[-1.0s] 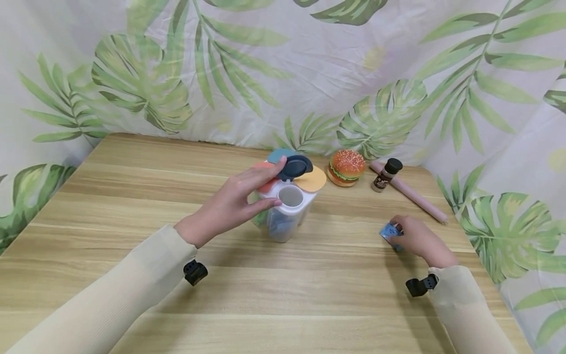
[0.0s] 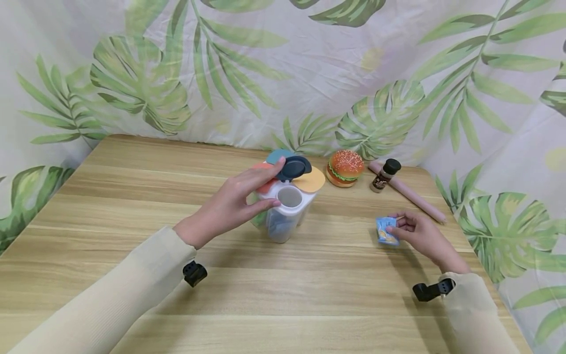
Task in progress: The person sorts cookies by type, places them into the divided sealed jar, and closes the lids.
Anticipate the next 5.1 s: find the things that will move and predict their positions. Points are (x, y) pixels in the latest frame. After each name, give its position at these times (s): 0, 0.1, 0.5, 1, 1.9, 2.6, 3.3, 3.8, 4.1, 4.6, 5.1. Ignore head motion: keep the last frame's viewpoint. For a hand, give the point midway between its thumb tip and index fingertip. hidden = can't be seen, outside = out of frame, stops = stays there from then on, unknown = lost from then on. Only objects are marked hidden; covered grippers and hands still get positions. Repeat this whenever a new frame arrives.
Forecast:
small blue cookie packet: (387, 231) (386, 227) (376, 215) (353, 196) (302, 183) (289, 199) hidden hidden hidden hidden hidden
right hand: (375, 222) (374, 219) (366, 208) (347, 190) (299, 180) (287, 194) (289, 201) (300, 185) (304, 164) (294, 165) (294, 175)

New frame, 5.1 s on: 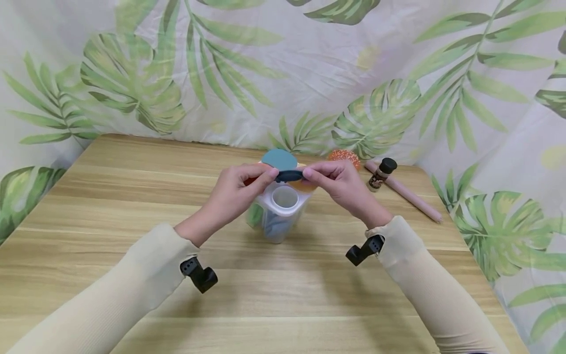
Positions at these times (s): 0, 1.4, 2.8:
dark blue flip lid of the jar: (288, 176) (282, 198) (282, 198)
left hand: (269, 179) (266, 200) (266, 200)
right hand: (290, 175) (285, 207) (285, 209)

